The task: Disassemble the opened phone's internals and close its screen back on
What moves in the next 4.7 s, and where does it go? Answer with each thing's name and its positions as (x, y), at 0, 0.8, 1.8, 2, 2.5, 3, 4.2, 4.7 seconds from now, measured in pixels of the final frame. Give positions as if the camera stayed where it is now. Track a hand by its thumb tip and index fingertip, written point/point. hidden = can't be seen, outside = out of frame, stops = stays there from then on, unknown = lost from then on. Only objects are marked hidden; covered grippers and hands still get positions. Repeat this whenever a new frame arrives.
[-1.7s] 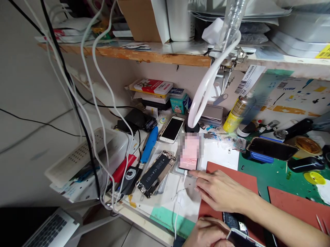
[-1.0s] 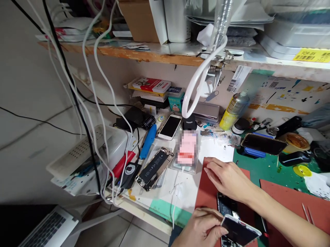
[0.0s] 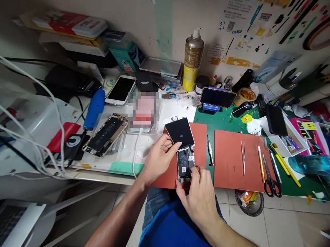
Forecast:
white smartphone with a sticker on its screen: (185, 154) (187, 157) (186, 159) (186, 160) (187, 160) stops
left hand: (181, 142)/(177, 141) (179, 143)/(179, 144) (178, 145)/(181, 145) (179, 145)/(182, 143) (183, 146)/(184, 141) stops
right hand: (179, 181)/(189, 169) (189, 147)/(192, 149) stops

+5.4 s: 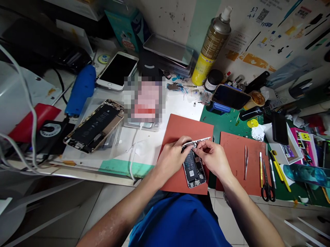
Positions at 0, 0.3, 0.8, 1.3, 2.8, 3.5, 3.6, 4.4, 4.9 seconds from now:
left hand: (190, 145)/(191, 142) (189, 145)/(191, 143) (190, 145)/(191, 143) (190, 145)/(191, 143) (190, 146)/(191, 142) (190, 146)/(190, 142) (189, 146)/(190, 142) (185, 151)/(196, 143) (172, 158)/(191, 148)
right hand: (193, 147)/(198, 152) (194, 147)/(198, 152) (194, 147)/(197, 152) (195, 147)/(197, 152) (196, 148)/(197, 153) (196, 148)/(198, 153) (196, 148)/(198, 152) (189, 158)/(198, 142) (194, 186)/(204, 174)

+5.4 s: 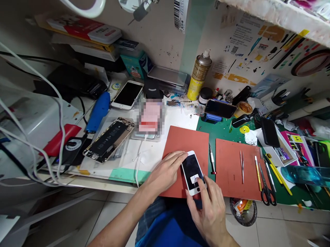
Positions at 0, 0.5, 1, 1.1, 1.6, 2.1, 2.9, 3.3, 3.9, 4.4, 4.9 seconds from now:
white smartphone with a sticker on its screen: (193, 173) (192, 171) (193, 176) (193, 181) (196, 190) (194, 189) (194, 183) (193, 185) (193, 189) (195, 188) (195, 187)
left hand: (171, 166)/(190, 155) (174, 166)/(188, 154) (184, 162)/(188, 164) (187, 162)/(190, 159) (201, 180)/(203, 172) (198, 175)/(199, 167) (199, 173)/(194, 157) (197, 176)/(193, 159) (196, 178)/(189, 159) (190, 172)/(183, 162) (190, 170)/(188, 167)
right hand: (191, 191)/(197, 178) (188, 187)/(195, 174) (190, 190)/(198, 176) (191, 194)/(199, 181) (190, 204)/(201, 191) (194, 206)/(200, 197) (208, 197)/(206, 188) (207, 196)/(208, 187) (206, 195)/(203, 184) (205, 209)/(201, 202) (204, 208)/(202, 199)

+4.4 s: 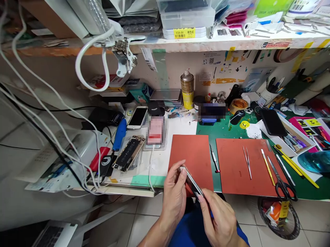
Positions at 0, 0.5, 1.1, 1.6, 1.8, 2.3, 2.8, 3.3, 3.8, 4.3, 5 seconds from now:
white smartphone with a sticker on its screen: (192, 183) (192, 181) (189, 184) (192, 189) (193, 188) (194, 186) (188, 185) (189, 187) (187, 184) (185, 180) (205, 182)
left hand: (185, 169)/(182, 162) (185, 168)/(186, 166) (187, 171)/(190, 161) (190, 175)/(195, 169) (189, 174)/(194, 167) (189, 178)/(183, 173) (187, 175)/(173, 169) (191, 177)/(178, 170) (188, 173)/(175, 167) (185, 168)/(172, 161) unknown
right hand: (204, 200)/(198, 194) (202, 199)/(197, 190) (195, 203)/(206, 182) (199, 203)/(202, 191) (201, 201)/(204, 190) (205, 199)/(211, 191) (201, 202)/(204, 183) (202, 191)/(195, 196) (202, 193)/(195, 191) (205, 194)/(196, 194) (214, 172)/(207, 166)

